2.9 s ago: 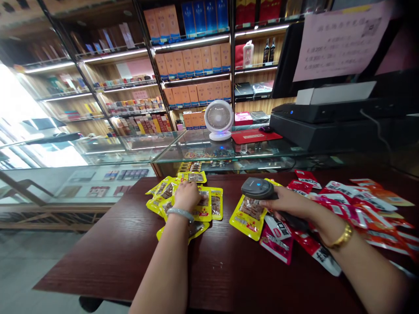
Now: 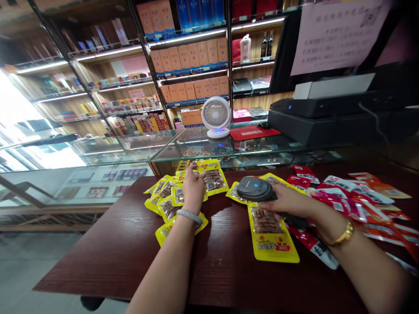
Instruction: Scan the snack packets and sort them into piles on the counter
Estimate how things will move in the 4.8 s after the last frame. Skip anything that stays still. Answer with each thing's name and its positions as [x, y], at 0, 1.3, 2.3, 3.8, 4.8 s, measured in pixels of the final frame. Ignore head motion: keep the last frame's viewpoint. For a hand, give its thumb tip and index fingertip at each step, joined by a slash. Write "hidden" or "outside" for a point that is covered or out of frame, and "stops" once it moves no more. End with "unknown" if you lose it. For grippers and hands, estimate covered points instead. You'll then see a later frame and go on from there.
handheld barcode scanner: [262, 194] [259, 197] [258, 201] stops
yellow snack packet: [212, 177] [235, 185] hidden hidden hidden
yellow snack packet: [179, 195] [196, 193] [222, 184] [241, 190] [241, 190]
yellow snack packet: [173, 229] [173, 229] [173, 229] [200, 228] [215, 204]
left hand: [203, 173]/[197, 167] [198, 194]/[191, 187] [219, 173]/[216, 174] [205, 205]/[202, 204] [214, 183]/[211, 184]
right hand: [256, 207]/[252, 201] [254, 211]/[255, 207] [253, 218]/[254, 213] [254, 219]/[248, 211] [255, 220]/[250, 214]

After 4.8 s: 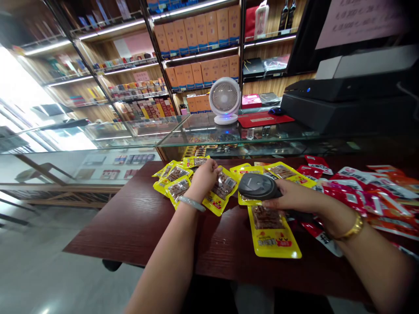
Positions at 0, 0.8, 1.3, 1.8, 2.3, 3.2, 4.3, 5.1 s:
handheld barcode scanner: [264, 190] [263, 191] [263, 191] [264, 190] [265, 188] [269, 183] [275, 191] [226, 213]
yellow snack packet: [221, 189] [257, 202] [256, 205] [256, 205] [256, 205] [256, 205] [256, 205] hidden
yellow snack packet: [196, 162] [196, 162] [199, 163] [208, 164] [217, 181] [221, 177] [246, 182] [257, 179]
yellow snack packet: [178, 190] [178, 190] [178, 190] [178, 190] [178, 190] [178, 190] [178, 190] [186, 197]
left hand: [220, 169]/[217, 170] [240, 177]/[245, 172] [214, 174]/[204, 163] [213, 168]/[202, 158] [217, 174]/[208, 173] [216, 172]/[212, 167] [247, 181]/[252, 171] [184, 200]/[183, 195]
right hand: [260, 206]/[255, 200] [260, 207]/[256, 199] [260, 206]/[256, 200] [260, 205]/[254, 199] [260, 201]/[256, 195] [261, 197]/[256, 192] [260, 206]/[269, 213] [211, 223]/[221, 223]

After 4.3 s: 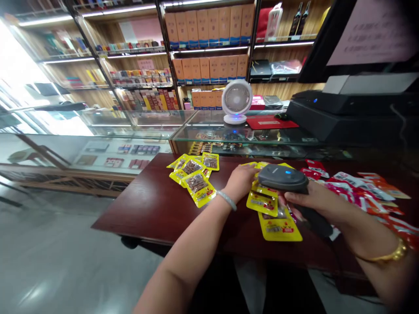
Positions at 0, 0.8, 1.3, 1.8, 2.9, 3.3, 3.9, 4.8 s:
handheld barcode scanner: [289, 185] [243, 201] [251, 197] [251, 193] [250, 195] [244, 194] [246, 196] [249, 193]
yellow snack packet: [261, 177] [275, 174] stops
yellow snack packet: [199, 188] [204, 187] [218, 187] [245, 179] [243, 180] hidden hidden hidden
yellow snack packet: [210, 161] [210, 161] [210, 161] [210, 161] [226, 165] [230, 167] [237, 171] [242, 167]
yellow snack packet: [191, 167] [191, 167] [191, 167] [191, 167] [191, 167] [191, 167] [191, 167] [218, 177]
left hand: [258, 176]/[263, 169] [200, 190]/[197, 186] [210, 191]/[206, 190] [235, 184]/[233, 184] [215, 163]/[214, 162] unknown
right hand: [279, 195]/[282, 202] [233, 208]/[238, 210] [239, 208]/[246, 212] [241, 199]/[244, 204] [238, 203]/[241, 203] [234, 204]/[234, 199] [235, 205]/[240, 205] [239, 199]/[242, 202]

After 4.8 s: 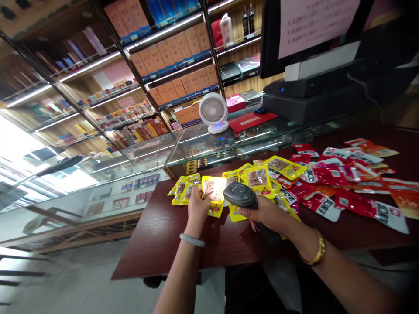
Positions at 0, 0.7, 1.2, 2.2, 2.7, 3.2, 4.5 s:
handheld barcode scanner: [245, 201] [247, 201] [245, 204] [241, 203] [236, 204] [240, 200] [239, 211]
yellow snack packet: [213, 194] [231, 187] [235, 184] hidden hidden hidden hidden
yellow snack packet: [188, 194] [188, 194] [198, 194] [207, 198] [203, 197] [239, 178] [244, 189]
yellow snack packet: hidden hidden hidden [190, 184] [190, 184] [190, 184] [206, 191]
left hand: [212, 194]/[204, 191] [222, 193]/[222, 187] [189, 194]/[179, 196] [203, 196]/[194, 190] [198, 194]/[191, 188] [231, 181]/[228, 177] [200, 188]/[199, 193]
right hand: [237, 211]/[241, 211] [238, 212]/[245, 213] [236, 216]/[243, 217] [232, 216]/[237, 214] [228, 219]/[229, 214] [230, 211]/[238, 215] [232, 224]/[239, 221]

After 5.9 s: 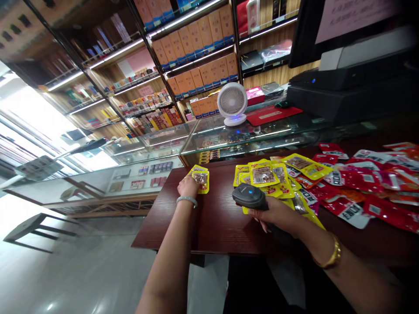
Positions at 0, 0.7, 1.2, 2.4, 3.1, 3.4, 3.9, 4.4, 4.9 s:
handheld barcode scanner: [254, 201] [257, 199] [277, 194] [267, 202] [264, 210] [269, 214] [301, 209] [343, 205] [343, 208]
yellow snack packet: [199, 179] [224, 189] [268, 166] [268, 169] [268, 169] [268, 169] [268, 169] hidden hidden
yellow snack packet: hidden [197, 174] [197, 174] [213, 185] [231, 197] [218, 200] [224, 197] [302, 163] [325, 168]
left hand: [202, 184]/[192, 181] [223, 193]/[218, 189] [268, 171]/[255, 165] [211, 189]/[204, 184] [228, 201]/[219, 194] [216, 201]/[207, 196] [221, 200]/[212, 195] [289, 173]/[276, 165] [261, 165]/[250, 172]
right hand: [246, 212]/[252, 215] [248, 209]/[250, 208] [265, 203]/[270, 206] [257, 212]/[263, 215] [254, 223]/[260, 222] [259, 226]/[266, 227] [291, 219]/[291, 220] [329, 211]/[326, 217] [330, 214]/[325, 219]

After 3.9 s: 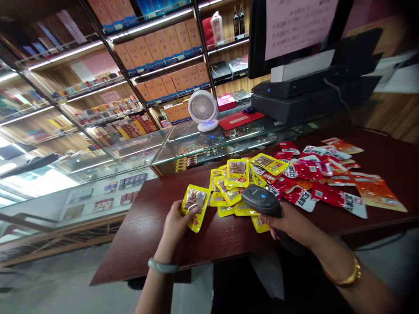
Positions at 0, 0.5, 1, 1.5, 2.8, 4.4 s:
handheld barcode scanner: [265, 205] [294, 196] [295, 198] [286, 200] [242, 207] [249, 208]
yellow snack packet: [195, 206] [257, 164] [272, 167] [272, 167] [272, 167] hidden
yellow snack packet: hidden hidden [233, 193] [235, 195] [158, 207] [176, 187]
left hand: [196, 208]/[188, 204] [255, 173]/[244, 166] [232, 169]/[224, 176] [240, 176]/[228, 178] [161, 206]/[148, 210] [168, 199]/[167, 202]
right hand: [256, 217]/[259, 217] [284, 203]/[285, 208] [285, 206]/[284, 211] [276, 208]/[274, 210] [231, 219]/[240, 219] [238, 221]/[246, 222]

